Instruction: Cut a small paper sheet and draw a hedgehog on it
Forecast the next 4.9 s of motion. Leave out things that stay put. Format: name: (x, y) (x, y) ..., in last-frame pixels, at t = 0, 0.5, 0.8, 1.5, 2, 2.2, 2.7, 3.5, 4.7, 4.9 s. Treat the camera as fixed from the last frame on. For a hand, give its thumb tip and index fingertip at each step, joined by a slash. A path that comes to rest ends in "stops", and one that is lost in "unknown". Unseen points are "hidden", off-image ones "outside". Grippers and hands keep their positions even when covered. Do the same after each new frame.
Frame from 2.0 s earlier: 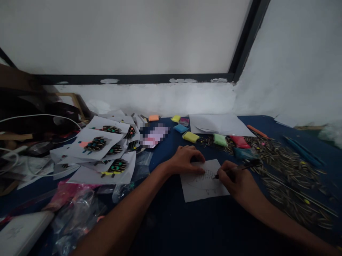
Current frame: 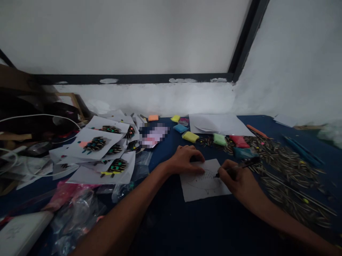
black marker pen: (237, 168) (237, 168) (238, 168) (237, 168) (234, 175) (229, 175) stops
right hand: (218, 168)/(223, 178) (218, 168)/(223, 178) (219, 168)/(224, 178) (219, 169)/(224, 179) (212, 174)/(213, 183) (208, 174)/(210, 183) stops

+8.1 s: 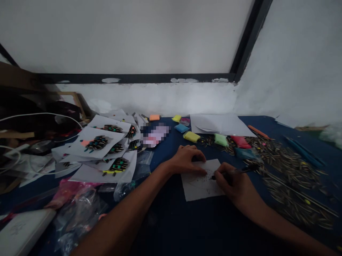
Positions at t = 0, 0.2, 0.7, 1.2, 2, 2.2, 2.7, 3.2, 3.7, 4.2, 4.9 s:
black marker pen: (235, 172) (234, 172) (234, 172) (238, 170) (236, 171) (236, 171) (237, 170) (237, 170) (238, 170) (237, 169) (241, 168)
right hand: (215, 172)/(217, 180) (214, 173)/(217, 181) (215, 172)/(218, 181) (217, 171)/(221, 180) (216, 172)/(220, 180) (216, 172)/(220, 180) (217, 171)/(221, 180) (218, 170)/(223, 180) (218, 170)/(222, 180) (219, 171)/(223, 180) (221, 169)/(226, 179)

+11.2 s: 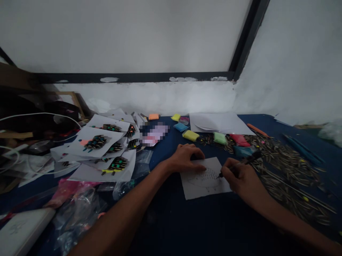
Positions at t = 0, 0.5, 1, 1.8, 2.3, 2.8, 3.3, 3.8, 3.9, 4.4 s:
black marker pen: (239, 165) (240, 165) (241, 165) (254, 162) (243, 169) (233, 173) (230, 175) stops
left hand: (206, 170)/(204, 160) (203, 164)/(201, 160) (200, 160)/(200, 161) (201, 157)/(203, 158) (202, 155)/(204, 157) stops
right hand: (221, 166)/(227, 177) (221, 166)/(227, 177) (223, 166)/(229, 177) (229, 159)/(226, 167) (221, 169)/(222, 177) (214, 173)/(217, 182) (212, 174)/(215, 183) stops

